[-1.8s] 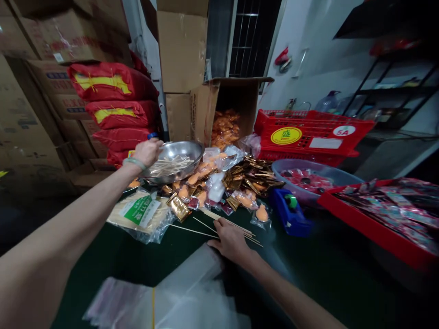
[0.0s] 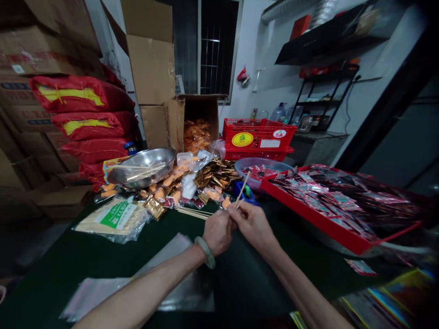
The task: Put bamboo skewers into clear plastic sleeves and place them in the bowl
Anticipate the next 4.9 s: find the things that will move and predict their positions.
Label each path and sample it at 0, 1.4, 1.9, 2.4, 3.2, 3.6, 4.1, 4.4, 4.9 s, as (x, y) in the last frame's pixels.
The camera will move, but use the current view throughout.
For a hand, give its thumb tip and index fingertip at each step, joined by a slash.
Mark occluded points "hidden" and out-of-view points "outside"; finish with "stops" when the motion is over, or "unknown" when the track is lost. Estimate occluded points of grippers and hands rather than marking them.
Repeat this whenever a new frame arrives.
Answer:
bunch of bamboo skewers: (239, 196) (241, 236) (211, 230) (210, 224) (197, 227) (198, 212) (173, 234) (172, 232) (175, 246)
clear plastic sleeve: hidden hidden hidden hidden (154, 269) (148, 264) (154, 257) (161, 246) (172, 249)
right hand: (227, 210)/(227, 211) (241, 226)/(244, 229) (215, 220)/(217, 226) (218, 215)/(219, 220) (204, 215)/(207, 221) (203, 202)/(205, 210) (180, 220)/(182, 228) (180, 218)/(180, 224) (183, 215)/(183, 215)

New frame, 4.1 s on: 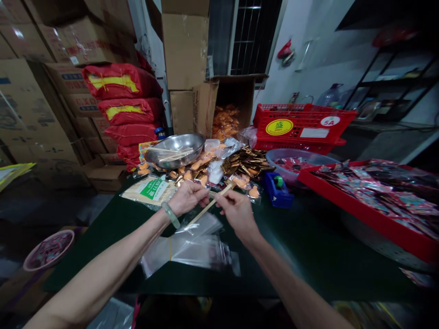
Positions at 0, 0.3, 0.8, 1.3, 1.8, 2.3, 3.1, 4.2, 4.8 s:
bunch of bamboo skewers: (209, 206) (208, 204) (215, 213) (211, 224) (208, 254) (217, 213) (230, 261) (225, 261) (208, 247)
clear plastic sleeve: (192, 221) (198, 214) (212, 215) (206, 222) (202, 249) (213, 213) (225, 261) (222, 261) (204, 243)
left hand: (212, 191)/(209, 203) (214, 191)/(215, 189) (225, 182)/(225, 179) (224, 183)/(227, 185) (231, 200)/(238, 205) (224, 179)/(226, 177) (230, 199)/(229, 201) (231, 204)/(227, 213) (225, 201)/(222, 213)
right hand: (216, 195)/(217, 202) (217, 192)/(216, 197) (225, 187)/(223, 188) (236, 178)/(232, 175) (252, 179)/(246, 182) (280, 260)/(266, 248) (261, 213)/(259, 212) (241, 211)/(240, 216) (229, 206)/(238, 222)

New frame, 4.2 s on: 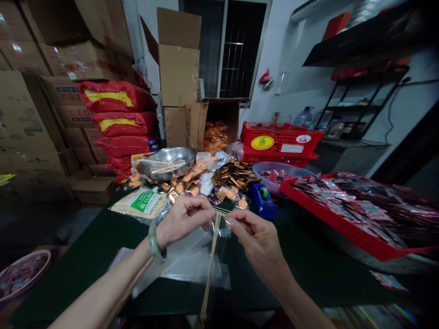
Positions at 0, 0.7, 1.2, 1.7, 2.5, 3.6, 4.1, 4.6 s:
bunch of bamboo skewers: (211, 265) (197, 255) (178, 187) (170, 162) hidden hidden hidden hidden
clear plastic sleeve: (208, 265) (193, 251) (177, 185) (171, 161) hidden hidden hidden hidden
bunch of bamboo skewers: hidden hidden (210, 204) (213, 206) (221, 203) (235, 225) (230, 220) (224, 213)
right hand: (226, 220)/(226, 226) (216, 216)/(225, 231) (219, 211)/(217, 209) (220, 212)/(223, 211) (227, 209)/(228, 212) (257, 206)/(255, 210) (246, 205)/(245, 210) (246, 197)/(247, 202)

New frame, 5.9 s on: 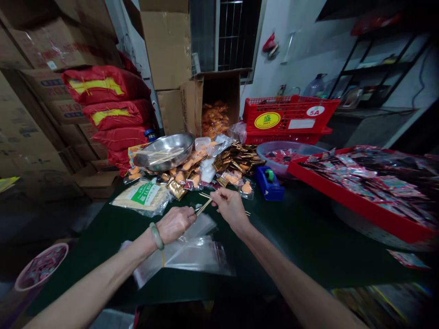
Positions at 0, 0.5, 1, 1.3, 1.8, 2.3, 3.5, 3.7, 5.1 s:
bunch of bamboo skewers: (202, 208) (194, 219) (237, 192) (232, 224) (216, 261) (217, 271) (230, 252) (232, 257) (210, 253)
clear plastic sleeve: (180, 237) (185, 229) (233, 196) (228, 225) (210, 254) (209, 263) (223, 249) (224, 253) (203, 250)
rubber-banded stack of clear sleeves: (178, 255) (178, 255) (173, 254) (167, 255) stops
left hand: (194, 219)/(191, 225) (197, 216)/(194, 222) (181, 249)/(186, 233) (221, 207)/(221, 201) (226, 196)/(225, 213) (230, 213)/(230, 215) (233, 208)/(231, 216) (236, 214)/(235, 222) (221, 213)/(219, 213)
right hand: (211, 193)/(213, 201) (207, 192)/(210, 198) (257, 171)/(263, 178) (251, 184)/(254, 193) (230, 205)/(227, 187) (239, 206)/(231, 206) unknown

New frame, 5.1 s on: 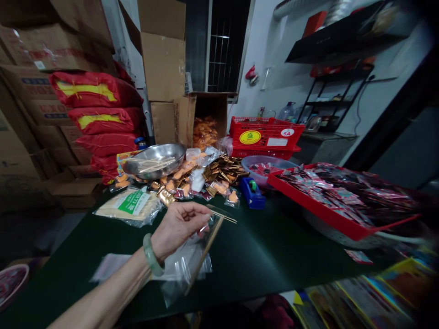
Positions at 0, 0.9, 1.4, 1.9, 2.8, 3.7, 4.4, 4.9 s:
bunch of bamboo skewers: (204, 255) (207, 283) (188, 270) (191, 281) (206, 266) (152, 157) (156, 165) hidden
clear plastic sleeve: (198, 253) (199, 278) (183, 266) (187, 275) (200, 262) (154, 155) (156, 164) hidden
clear plastic sleeve: hidden hidden hidden (172, 272) (181, 274) (120, 258) (180, 284) (177, 280)
left hand: (214, 217)/(212, 218) (213, 223)/(211, 226) (203, 220)/(207, 227) (213, 236)/(212, 231) (212, 222)/(210, 230) (131, 201)/(132, 217) (205, 228)/(198, 242) (205, 212)/(210, 214)
right hand: (266, 276)/(263, 267) (226, 226)/(225, 226) (228, 240)/(213, 238) (218, 248)/(211, 247) (239, 218)/(233, 222) (170, 142)/(172, 144) (199, 245)/(196, 256) unknown

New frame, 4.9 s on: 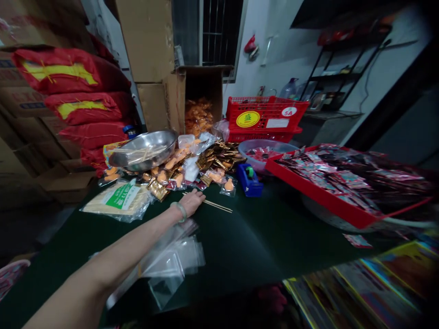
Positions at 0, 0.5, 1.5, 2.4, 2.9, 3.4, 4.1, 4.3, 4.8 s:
bunch of bamboo skewers: (209, 203) (210, 193) (204, 310) (264, 270) (267, 271) (245, 252) (234, 217) (208, 210) (213, 208)
rubber-banded stack of clear sleeves: (147, 263) (147, 263) (147, 263) (147, 263) (147, 263) (147, 263) (158, 264) stops
left hand: (198, 204)/(203, 206) (211, 197)/(207, 199) (158, 268)/(155, 278) (191, 262)/(204, 254) (193, 260)/(205, 254) (198, 261)/(202, 258) (172, 238)/(184, 227) (172, 235)/(184, 228) (173, 232)/(180, 230)

